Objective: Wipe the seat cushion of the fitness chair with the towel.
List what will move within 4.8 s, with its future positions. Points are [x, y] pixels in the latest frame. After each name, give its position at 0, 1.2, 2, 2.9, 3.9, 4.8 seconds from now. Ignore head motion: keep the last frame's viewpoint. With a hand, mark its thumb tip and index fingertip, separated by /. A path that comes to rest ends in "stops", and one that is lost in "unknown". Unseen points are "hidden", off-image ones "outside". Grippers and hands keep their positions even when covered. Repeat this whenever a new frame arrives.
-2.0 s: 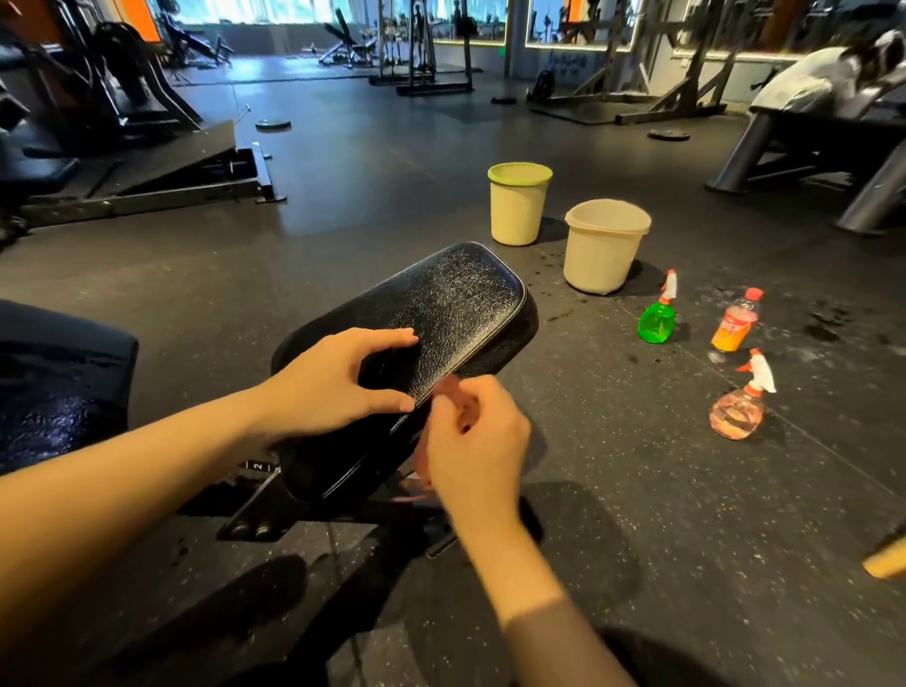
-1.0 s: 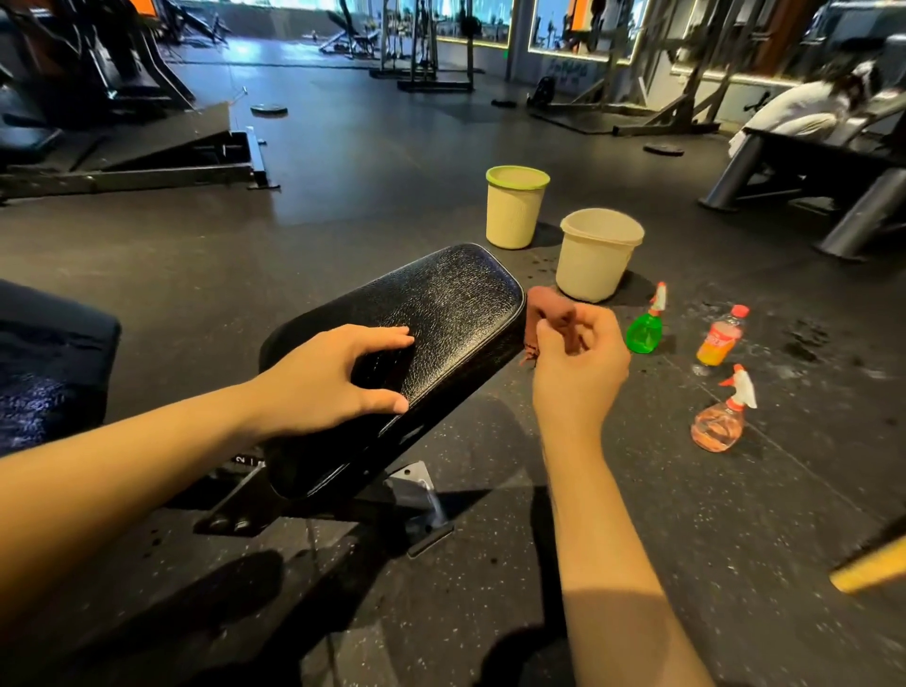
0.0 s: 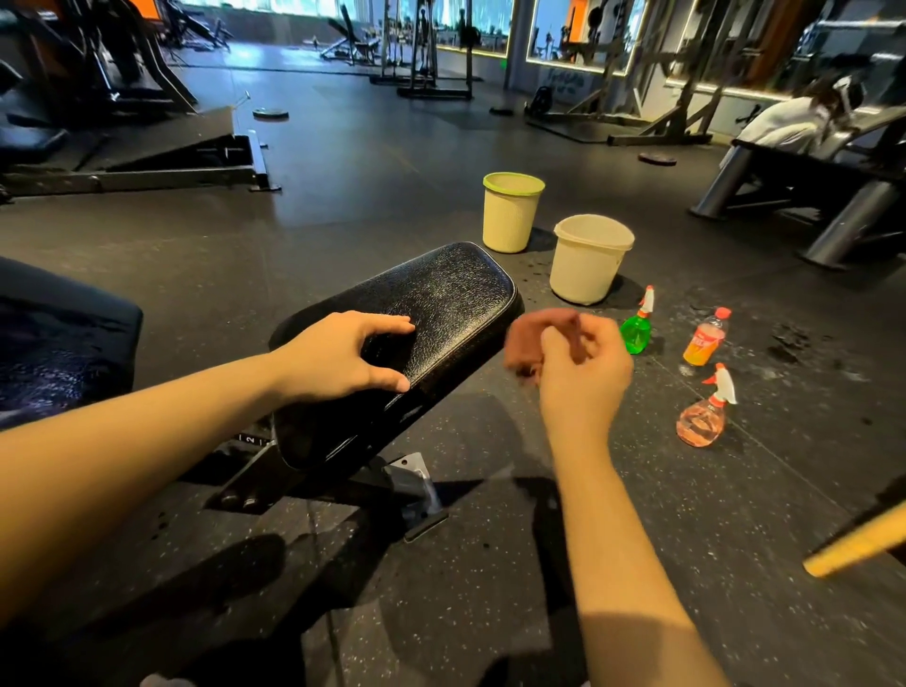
reddish-brown towel: [535, 341] [444, 411] [435, 416] [443, 412] [361, 492] [341, 486]
left hand: [408, 384]/[416, 318] [377, 412]/[394, 336] [378, 412]/[391, 331] [379, 410]/[392, 331] [363, 411]/[385, 336] [359, 414]/[379, 342]
right hand: [552, 339]/[559, 323] [464, 381]/[473, 416] [451, 376]/[460, 414] [456, 378]/[458, 406] [366, 450]/[369, 461] [364, 449]/[370, 477]

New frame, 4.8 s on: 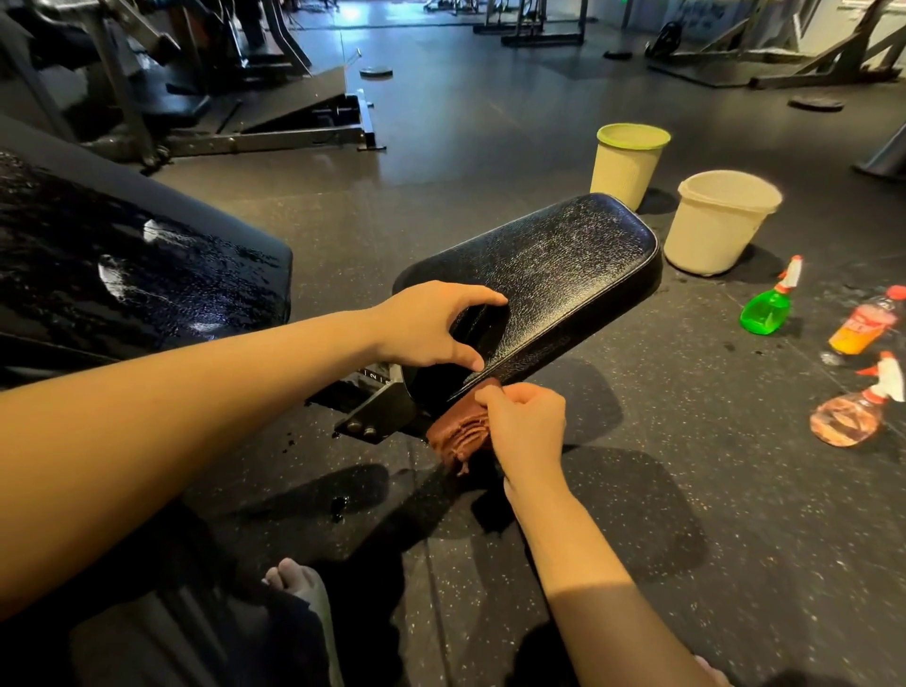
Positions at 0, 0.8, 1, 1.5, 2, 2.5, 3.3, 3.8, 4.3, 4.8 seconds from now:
reddish-brown towel: [462, 426] [578, 341] [509, 390] [452, 415] [467, 405] [485, 411] [680, 234] [660, 243] [634, 226] [683, 250]
left hand: [483, 361]/[504, 293] [483, 362]/[505, 290] [484, 363]/[506, 285] [474, 356]/[502, 286] [446, 370]/[465, 304] [449, 366]/[471, 298] [638, 244]/[596, 207] [644, 215]/[591, 209] [635, 219]/[589, 203] [630, 222]/[588, 208]
right hand: [483, 395]/[489, 422] [586, 342]/[596, 330] [511, 400]/[513, 383] [453, 421]/[461, 410] [480, 405]/[490, 401] [506, 397]/[505, 387] [665, 203]/[661, 205] [640, 223]/[642, 225] [630, 203]/[622, 207] [660, 222]/[663, 232]

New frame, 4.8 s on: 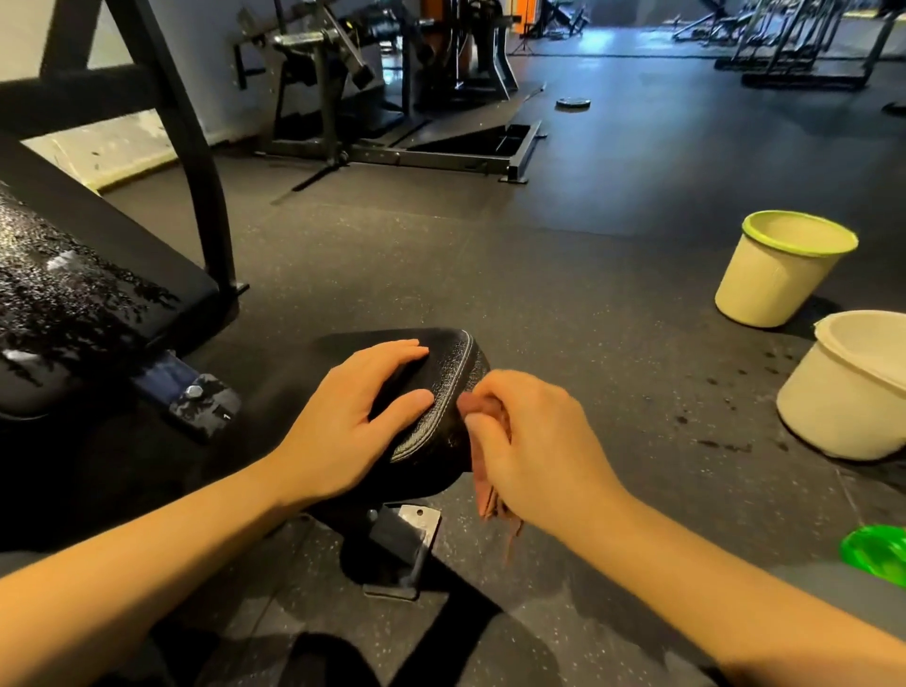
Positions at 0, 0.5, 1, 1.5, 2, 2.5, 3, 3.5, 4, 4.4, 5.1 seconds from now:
reddish-brown towel: [484, 453] [485, 442] [468, 476] [483, 453] [495, 414] [475, 451] [494, 370] [482, 446] [491, 342] [498, 382] [558, 362]
right hand: [471, 404]/[467, 419] [478, 390]/[467, 393] [458, 422]/[458, 431] [481, 409]/[477, 416] [494, 374]/[485, 374] [463, 409]/[453, 412] [496, 346]/[485, 352] [470, 403]/[466, 413] [502, 342]/[482, 339] [521, 374]/[500, 355] [574, 337]/[574, 328]

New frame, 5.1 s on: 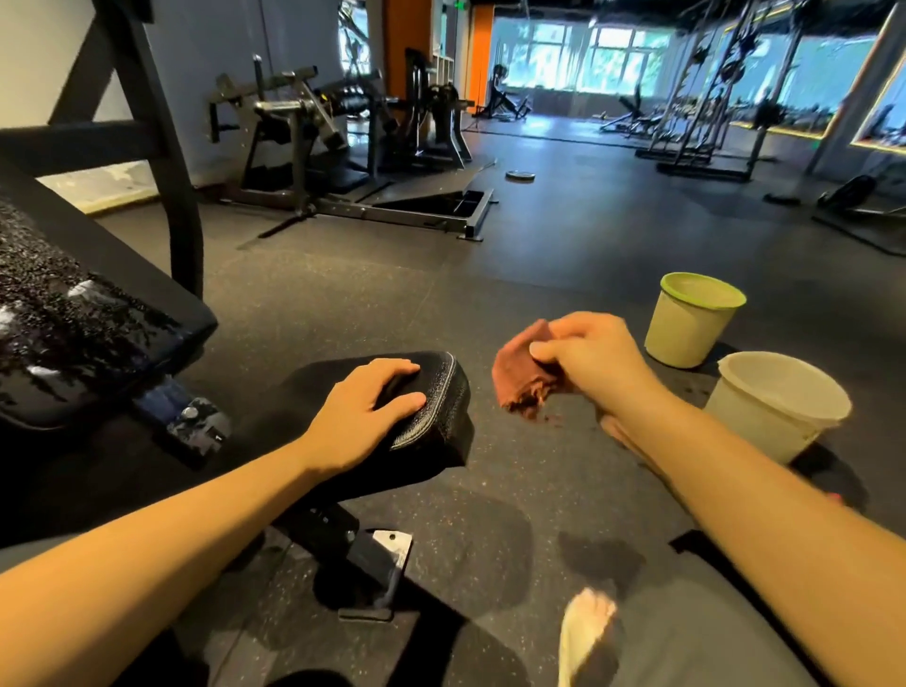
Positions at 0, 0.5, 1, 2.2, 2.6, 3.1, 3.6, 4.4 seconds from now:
reddish-brown towel: [524, 371] [465, 405] [458, 435] [462, 389] [419, 472] [482, 313] [487, 337] [451, 363]
left hand: [418, 393]/[421, 366] [416, 396]/[419, 367] [404, 385]/[408, 371] [399, 371]/[400, 370] [320, 445]/[350, 434] [356, 408]/[368, 408] [475, 352]/[413, 357] [464, 349]/[420, 356]
right hand: [535, 352]/[535, 346] [487, 402]/[457, 384] [455, 435]/[448, 414] [463, 375]/[478, 361] [406, 454]/[416, 432] [475, 323]/[492, 311] [482, 334]/[476, 334] [432, 353]/[446, 348]

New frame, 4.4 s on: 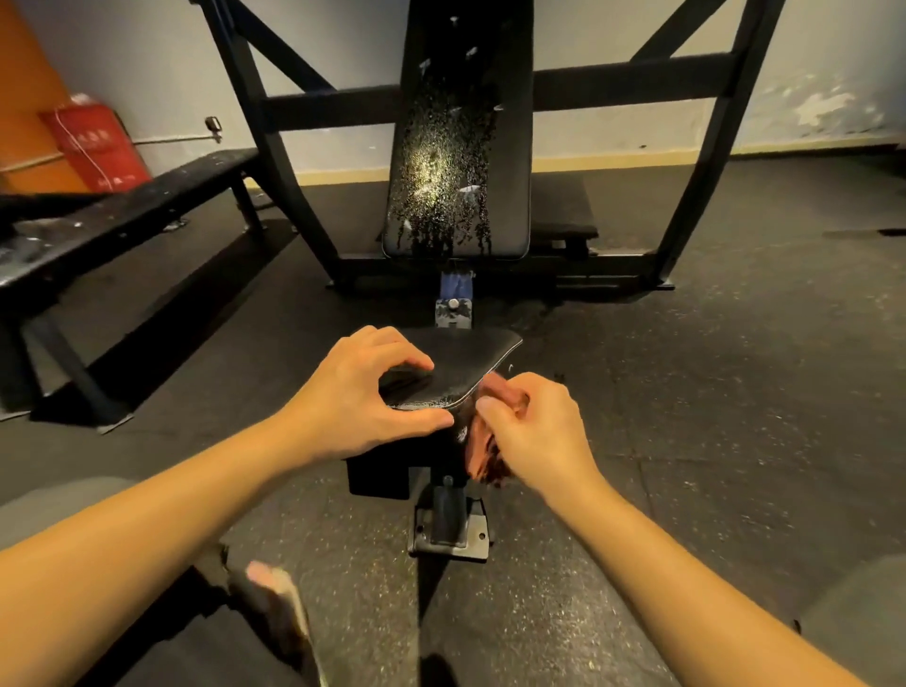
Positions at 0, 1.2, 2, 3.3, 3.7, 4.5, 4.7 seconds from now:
reddish-brown towel: [487, 432] [492, 433] [458, 472] [493, 426] [526, 380] [513, 414] [510, 417]
left hand: [450, 415]/[436, 376] [469, 401]/[469, 378] [454, 409]/[463, 377] [470, 392]/[474, 367] [471, 374]/[478, 358] stops
right hand: [489, 401]/[495, 411] [487, 402]/[480, 406] [454, 441]/[462, 458] [492, 394]/[495, 408] [526, 364]/[523, 370] [505, 390]/[496, 387] [503, 396]/[491, 392]

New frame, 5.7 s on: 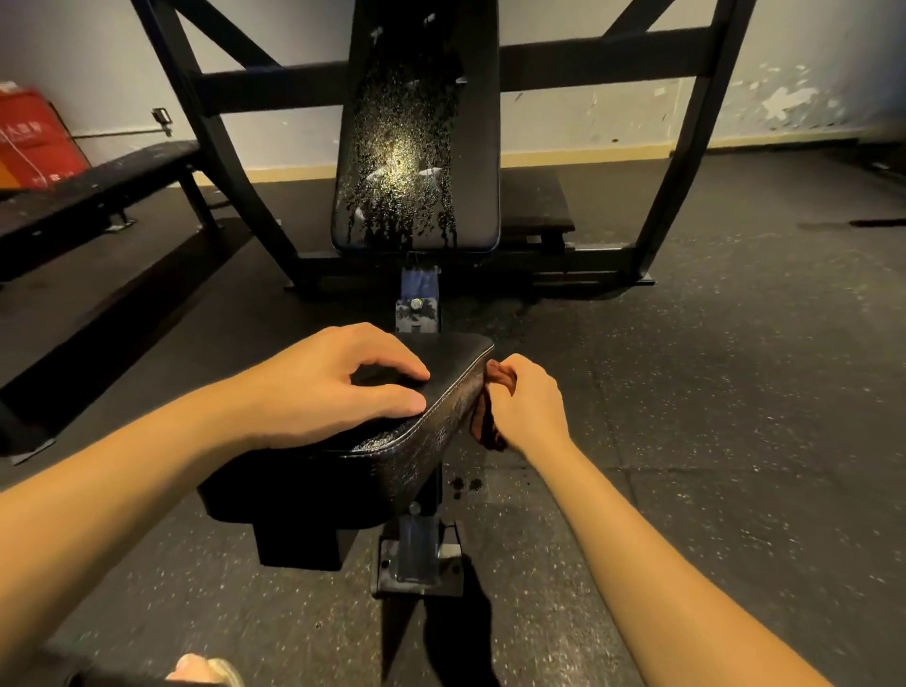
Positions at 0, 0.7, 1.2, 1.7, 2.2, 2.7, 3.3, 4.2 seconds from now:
reddish-brown towel: [488, 404] [490, 415] [501, 388] [498, 389] [489, 420] [484, 452] [488, 438] [482, 461]
right hand: [495, 375]/[491, 379] [486, 384]/[490, 383] [496, 359]/[500, 361] [482, 364]/[484, 364] [485, 393]/[486, 390] [468, 410]/[472, 410] [479, 393]/[480, 403] [469, 408]/[471, 426]

